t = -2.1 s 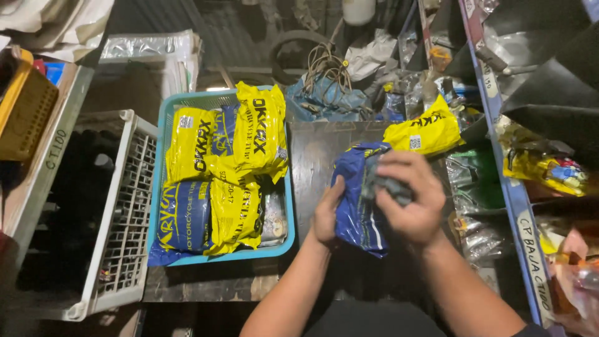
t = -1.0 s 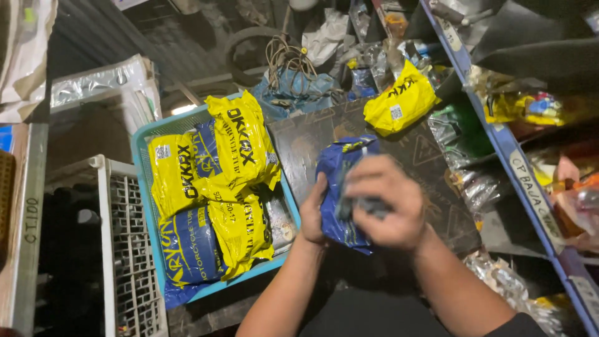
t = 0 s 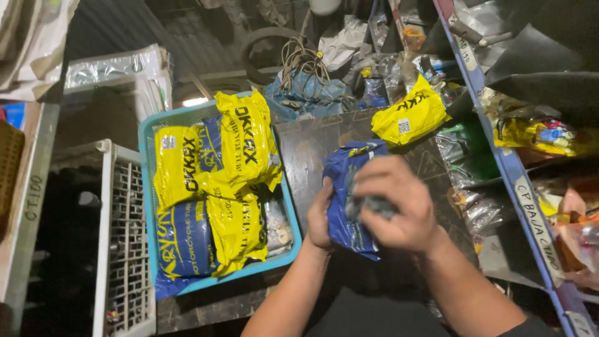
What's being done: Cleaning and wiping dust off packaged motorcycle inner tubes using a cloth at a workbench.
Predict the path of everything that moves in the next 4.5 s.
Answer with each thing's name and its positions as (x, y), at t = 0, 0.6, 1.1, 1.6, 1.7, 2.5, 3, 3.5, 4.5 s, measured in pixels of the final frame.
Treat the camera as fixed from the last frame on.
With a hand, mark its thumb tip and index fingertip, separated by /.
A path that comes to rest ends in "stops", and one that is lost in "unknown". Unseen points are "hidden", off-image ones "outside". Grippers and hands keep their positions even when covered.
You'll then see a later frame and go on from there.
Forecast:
blue Kryon inner tube packet: (351, 197) (337, 196) (358, 178) (361, 186) (348, 189) (351, 208) (365, 210) (330, 213) (373, 205)
grey wiping cloth: (369, 201) (359, 189) (382, 196) (399, 169) (379, 174) (362, 189) (389, 174) (347, 167) (417, 180)
left hand: (321, 177)/(351, 169) (308, 161)/(340, 172) (322, 165)/(354, 155) (332, 176)/(332, 159) (331, 176)/(329, 165) (341, 185)/(343, 183) (346, 194)/(350, 195) (318, 192)/(324, 188) (361, 189)/(356, 172)
right hand: (356, 207)/(353, 192) (346, 186)/(344, 177) (425, 225)/(387, 225) (384, 175)/(401, 149) (364, 185)/(383, 157) (361, 194)/(350, 178) (379, 172)/(376, 163) (337, 167)/(339, 152) (414, 181)/(408, 160)

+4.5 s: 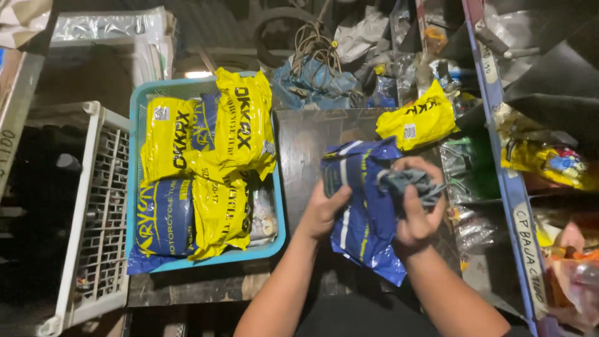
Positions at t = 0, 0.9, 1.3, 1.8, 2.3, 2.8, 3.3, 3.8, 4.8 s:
blue Kryon inner tube packet: (363, 206) (303, 183) (342, 189) (358, 190) (320, 191) (306, 199) (355, 201) (350, 208) (324, 188)
grey wiping cloth: (412, 187) (298, 232) (342, 225) (370, 249) (341, 203) (311, 194) (393, 201) (375, 185) (344, 227)
left hand: (354, 188)/(351, 169) (271, 167)/(302, 165) (320, 174)/(341, 179) (323, 178)/(352, 172) (303, 190)/(319, 170) (300, 192)/(311, 173) (346, 183)/(358, 155) (344, 181)/(367, 171) (296, 167)/(324, 159)
right hand: (409, 188)/(407, 165) (283, 243)/(285, 222) (340, 252)/(334, 203) (385, 277)/(364, 241) (336, 223)/(339, 186) (302, 190)/(299, 174) (391, 217)/(376, 190) (388, 209)/(382, 158) (328, 250)/(324, 230)

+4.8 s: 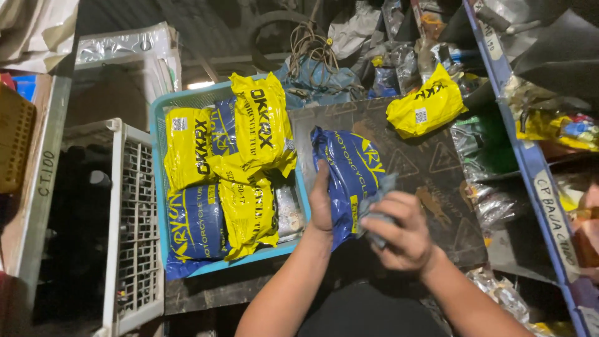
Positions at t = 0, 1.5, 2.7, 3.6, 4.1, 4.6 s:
blue Kryon inner tube packet: (349, 183) (337, 182) (367, 183) (355, 186) (424, 184) (393, 180)
grey wiping cloth: (380, 217) (349, 169) (400, 199) (410, 197) (485, 165) (457, 198)
left hand: (319, 165)/(345, 154) (326, 157)/(344, 155) (364, 189)/(363, 143) (327, 176)/(337, 149) (396, 180)/(400, 155) (370, 176)/(375, 157)
right hand: (367, 242)/(361, 222) (343, 215)/(334, 200) (396, 227)/(397, 218) (399, 192)/(397, 185) (466, 162)/(478, 156) (441, 214)/(452, 202)

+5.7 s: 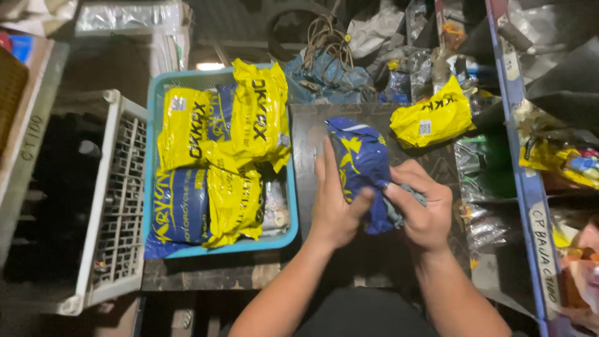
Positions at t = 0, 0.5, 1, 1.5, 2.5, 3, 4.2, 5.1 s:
blue Kryon inner tube packet: (361, 173) (354, 180) (323, 195) (310, 172) (341, 199) (290, 194) (362, 202) (300, 190)
grey wiping cloth: (402, 201) (387, 201) (361, 173) (312, 193) (358, 184) (292, 205) (387, 207) (294, 223)
left hand: (379, 192)/(325, 138) (353, 173)/(352, 156) (323, 184)/(329, 185) (288, 147)/(304, 153) (313, 173)/(335, 163) (264, 164)/(294, 160) (332, 174)/(356, 168) (280, 168)/(300, 161)
right hand: (385, 188)/(384, 171) (381, 171)/(370, 176) (343, 173)/(366, 164) (314, 222)/(300, 207) (355, 209)/(341, 186) (301, 213)/(297, 190) (391, 213)/(381, 199) (299, 235)/(288, 228)

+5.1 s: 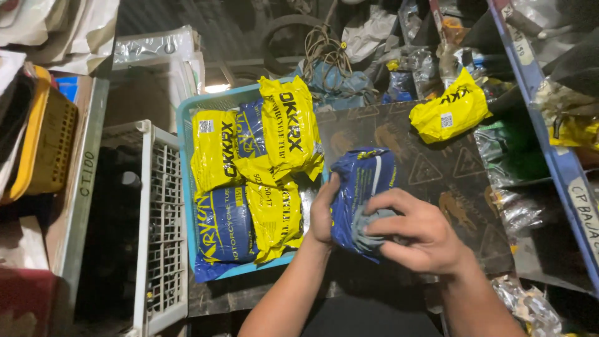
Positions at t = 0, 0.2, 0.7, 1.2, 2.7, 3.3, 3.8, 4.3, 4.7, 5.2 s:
blue Kryon inner tube packet: (359, 197) (385, 206) (438, 202) (408, 200) (435, 207) (360, 169) (386, 183) (408, 187) (396, 178) (388, 192)
grey wiping cloth: (371, 228) (418, 180) (478, 194) (459, 195) (488, 188) (388, 185) (404, 193) (460, 184) (455, 170) (445, 169)
left hand: (337, 176)/(355, 168) (360, 181)/(374, 171) (416, 176)/(425, 165) (381, 179)/(391, 164) (400, 183)/(424, 174) (328, 150)/(350, 138) (361, 159)/(380, 150) (373, 175)/(390, 155) (354, 171)/(358, 152) (358, 190)/(354, 165)
right hand: (377, 239)/(366, 233) (420, 193)/(412, 181) (480, 208)/(472, 199) (461, 204)/(450, 194) (483, 210)/(472, 186) (403, 192)/(391, 177) (414, 206)/(401, 192) (469, 189)/(458, 180) (464, 180)/(454, 163) (454, 181)/(453, 162)

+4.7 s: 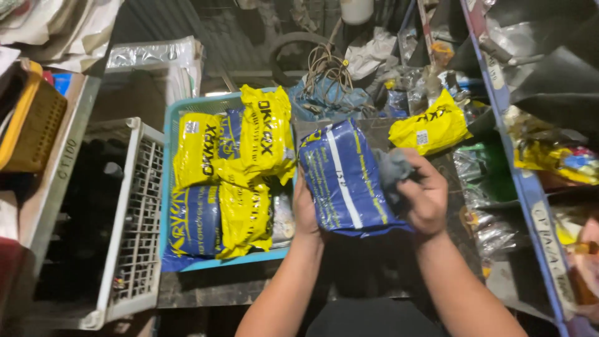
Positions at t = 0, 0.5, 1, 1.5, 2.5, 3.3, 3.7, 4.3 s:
blue Kryon inner tube packet: (344, 178) (336, 191) (355, 182) (355, 183) (338, 179) (350, 179) (343, 194) (410, 207)
grey wiping cloth: (395, 172) (381, 170) (391, 195) (394, 196) (377, 186) (385, 154) (386, 170) (452, 211)
left hand: (309, 170)/(315, 152) (313, 189)/(314, 166) (325, 163)/(343, 153) (327, 168)/(337, 156) (315, 163)/(317, 152) (326, 159)/(325, 134) (324, 171)/(325, 149) (391, 175)/(381, 154)
right hand: (403, 182)/(395, 165) (387, 181)/(388, 164) (398, 214)/(386, 203) (394, 209)/(390, 202) (373, 196)/(371, 186) (381, 157)/(379, 148) (379, 173)/(374, 158) (454, 214)/(442, 199)

